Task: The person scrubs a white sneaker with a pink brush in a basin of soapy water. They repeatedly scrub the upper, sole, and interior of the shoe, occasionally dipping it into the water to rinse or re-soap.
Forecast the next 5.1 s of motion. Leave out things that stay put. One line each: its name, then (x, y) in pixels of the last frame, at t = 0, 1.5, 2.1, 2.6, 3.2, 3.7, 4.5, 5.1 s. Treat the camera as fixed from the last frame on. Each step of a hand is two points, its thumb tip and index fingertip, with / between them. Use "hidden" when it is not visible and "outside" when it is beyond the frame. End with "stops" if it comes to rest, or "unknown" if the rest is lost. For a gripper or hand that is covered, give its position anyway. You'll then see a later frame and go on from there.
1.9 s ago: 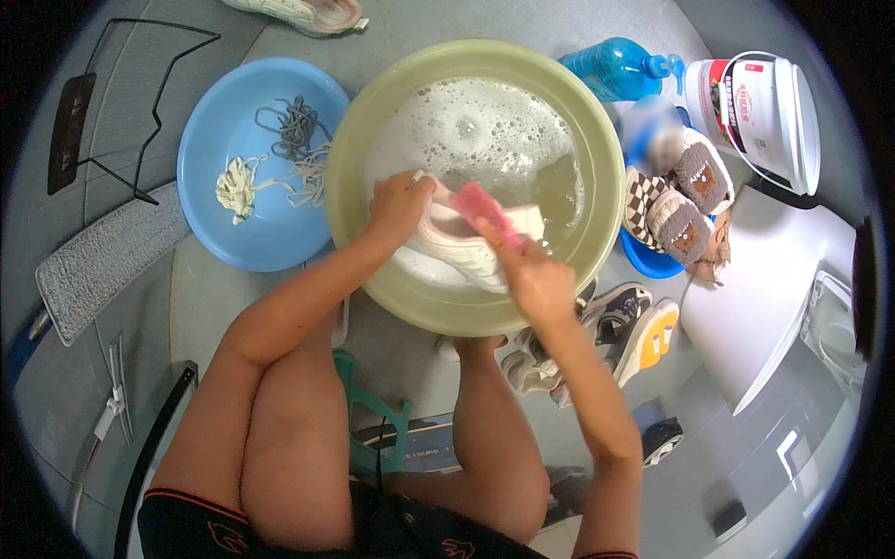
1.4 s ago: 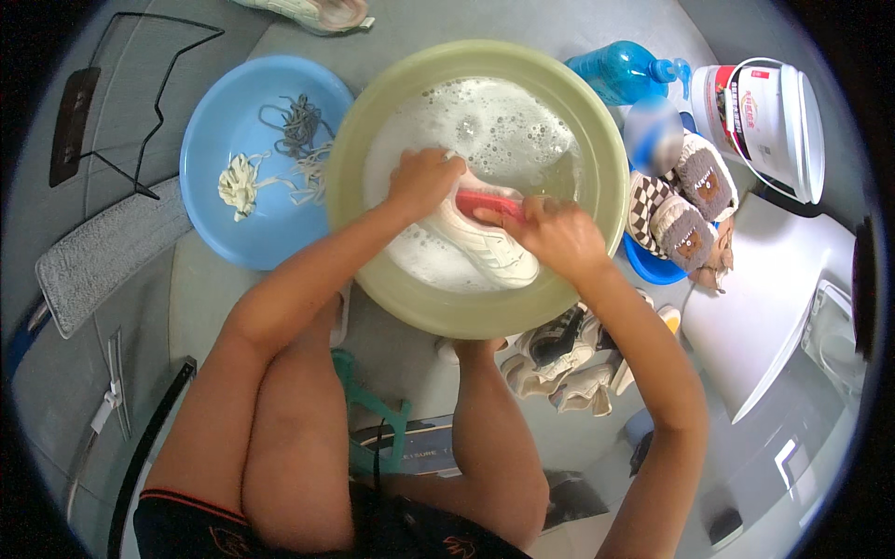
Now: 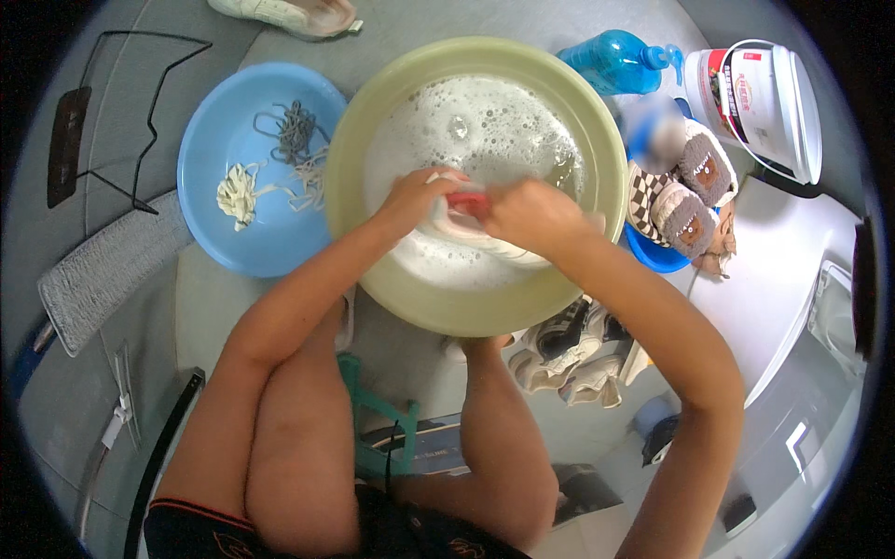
white sneaker with pink lining: (482, 235) (507, 234) (510, 214) (508, 200) (515, 195) (514, 201) (517, 197) (537, 199)
pink scrub brush: (475, 203) (514, 282) (481, 278) (530, 265) (513, 263) (485, 280) (562, 304) (594, 271)
left hand: (450, 184)/(462, 182) (468, 252)/(454, 251) (469, 212)/(458, 203) (475, 214)/(462, 205) (471, 209)/(465, 200) (452, 196)/(460, 197) (502, 196)/(484, 182) (511, 236)/(522, 154)
right hand: (501, 212)/(505, 206) (513, 303)/(525, 265) (485, 305)/(488, 260) (515, 296)/(528, 258) (512, 294)/(525, 255) (485, 282)/(473, 250) (543, 342)/(562, 291) (569, 303)/(597, 260)

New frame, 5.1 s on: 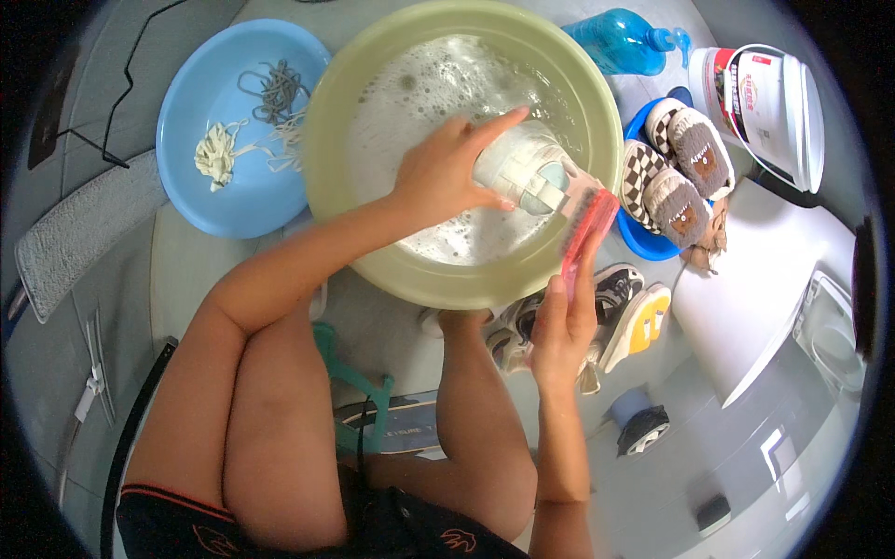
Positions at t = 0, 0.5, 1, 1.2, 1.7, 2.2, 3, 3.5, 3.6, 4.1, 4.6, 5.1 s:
white sneaker with pink lining: (526, 168) (531, 175) (526, 178) (519, 168) (524, 169) (533, 161) (540, 132) (542, 142) (538, 138) (508, 153) (508, 176) (513, 179)
pink scrub brush: (582, 246) (563, 208) (561, 202) (549, 199) (618, 193) (576, 170) (560, 169) (570, 163) (575, 153) (552, 176) (485, 170) (478, 148)
left hand: (495, 204)/(512, 120) (508, 201)/(537, 155) (505, 204)/(530, 154) (500, 194)/(523, 143) (501, 200)/(515, 145) (509, 190)/(523, 128) (543, 165)/(527, 92) (538, 176)/(528, 107) (537, 175)/(523, 107) (494, 191)/(477, 122) (467, 192)/(455, 127) (447, 163)/(445, 132)
right hand: (554, 278)/(586, 236) (555, 245)/(578, 199) (547, 233)/(568, 189) (531, 247)/(550, 199) (602, 217)/(620, 189) (564, 206)/(587, 168) (556, 201)/(580, 159) (550, 199)/(579, 154) (548, 189)/(577, 145) (538, 204)/(564, 166) (472, 206)/(492, 161) (465, 186)/(479, 150)

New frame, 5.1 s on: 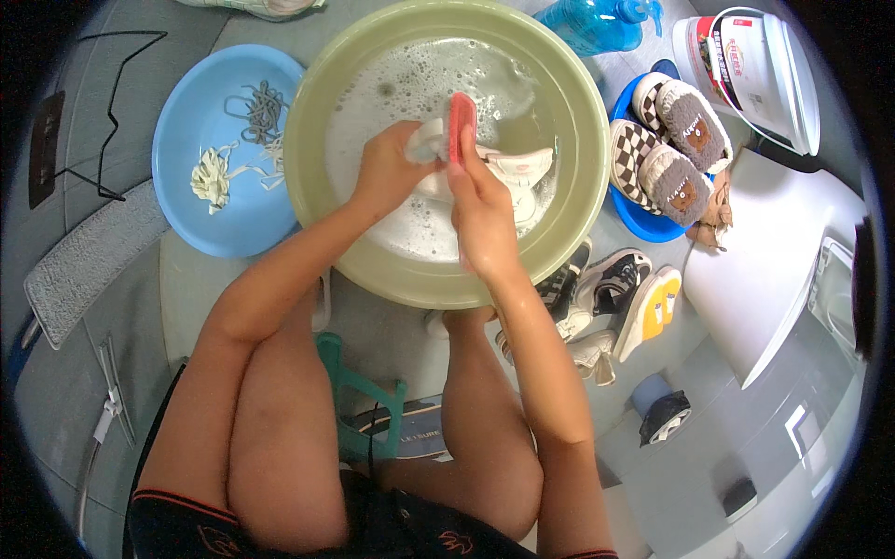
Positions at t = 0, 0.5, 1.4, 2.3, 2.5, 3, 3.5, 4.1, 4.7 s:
white sneaker with pink lining: (501, 173) (483, 179) (463, 160) (437, 183) (437, 189) (440, 181) (423, 181) (420, 180) (422, 173)
pink scrub brush: (459, 145) (440, 171) (571, 156) (590, 171) (596, 162) (527, 209) (512, 165) (507, 155) (543, 172)
left hand: (433, 164)/(428, 133) (426, 167)/(418, 142) (440, 190)/(434, 126) (506, 210)/(528, 139) (510, 187)/(501, 177) (496, 166)/(502, 157) (484, 171)/(494, 162) (479, 174)/(482, 171) (482, 164)/(485, 157)
right hand: (448, 185)/(461, 148) (439, 192)/(448, 151) (492, 179)/(537, 176) (515, 211)/(552, 197) (527, 189)/(554, 171) (511, 245)/(534, 201) (501, 192)/(517, 150) (499, 186)/(513, 146) (516, 209)/(541, 163)

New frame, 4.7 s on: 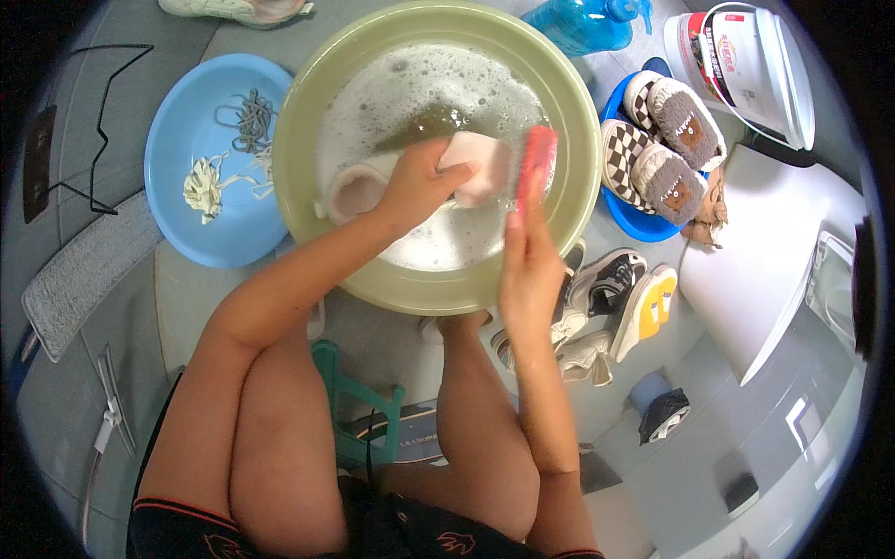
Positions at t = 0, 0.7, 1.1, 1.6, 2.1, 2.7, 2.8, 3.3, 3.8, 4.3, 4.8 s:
white sneaker with pink lining: (413, 179) (411, 178) (412, 180) (410, 182) (409, 181) (412, 176) (411, 180) (413, 174) (414, 183) (426, 153) (426, 141)
pink scrub brush: (533, 176) (501, 172) (509, 168) (507, 168) (500, 149) (472, 160) (488, 163) (457, 151) (556, 158) (555, 212) (531, 214)
left hand: (472, 169)/(475, 162) (464, 168)/(474, 157) (466, 167)/(471, 161) (465, 171)/(472, 168) (462, 166)/(468, 162) (454, 162)/(460, 154) (455, 166)/(462, 158) (461, 168)/(459, 168) (448, 172)/(451, 156) (412, 235)/(417, 192) (417, 202)/(409, 155)
right hand: (506, 214)/(530, 167) (498, 202)/(515, 157) (496, 206)/(510, 161) (502, 198)/(514, 160) (474, 189)/(486, 140) (466, 203)/(477, 154) (483, 200)/(493, 154) (459, 198)/(459, 150) (538, 191)/(559, 153) (537, 241)/(565, 212) (513, 247)/(547, 209)

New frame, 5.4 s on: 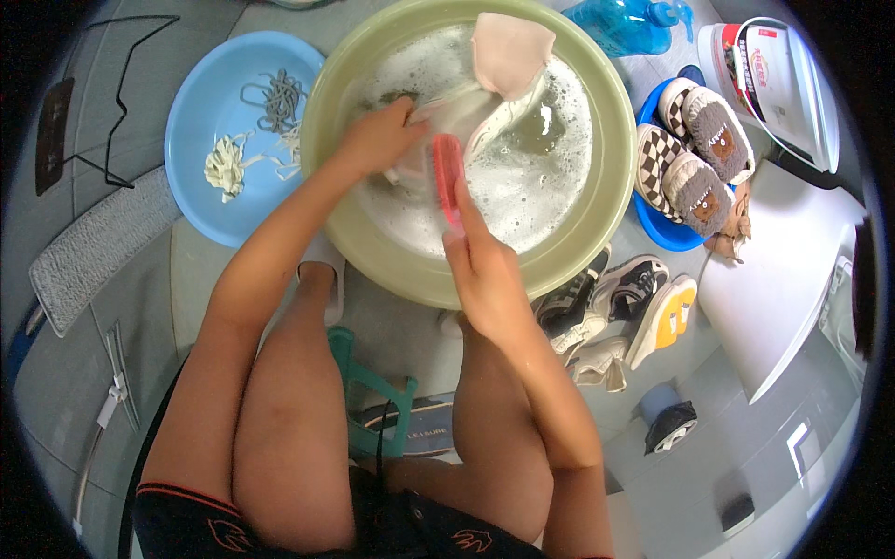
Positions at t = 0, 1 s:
pink scrub brush: (447, 182) (473, 146)
left hand: (429, 134)/(403, 121) (451, 172)/(443, 153)
right hand: (453, 241)/(470, 182) (472, 180)/(475, 163)

